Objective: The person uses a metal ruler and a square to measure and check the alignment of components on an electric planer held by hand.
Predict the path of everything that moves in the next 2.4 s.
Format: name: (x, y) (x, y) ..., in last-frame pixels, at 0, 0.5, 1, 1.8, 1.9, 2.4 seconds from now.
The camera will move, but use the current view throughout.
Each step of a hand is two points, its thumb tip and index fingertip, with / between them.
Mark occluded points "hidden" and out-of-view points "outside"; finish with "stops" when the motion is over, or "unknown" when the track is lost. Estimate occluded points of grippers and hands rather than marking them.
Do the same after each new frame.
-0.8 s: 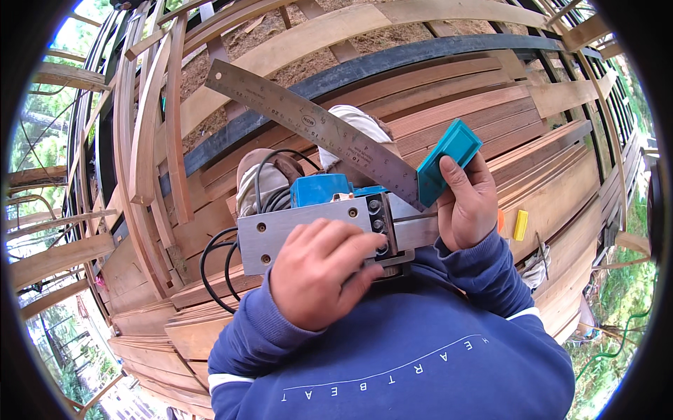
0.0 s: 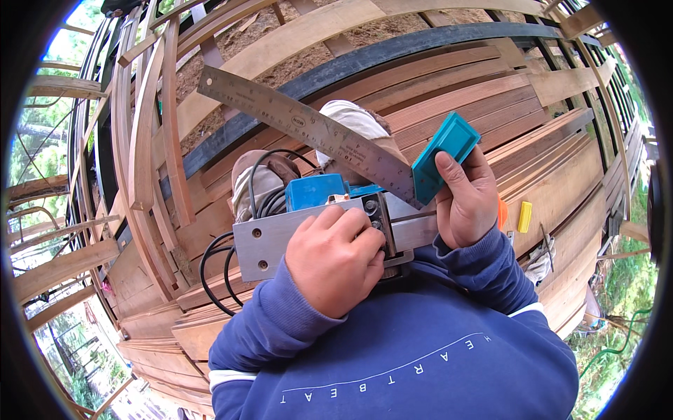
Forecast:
left hand: (373, 252)/(376, 245) (375, 254)/(373, 251) (376, 259)/(375, 253) (365, 215)/(365, 207) stops

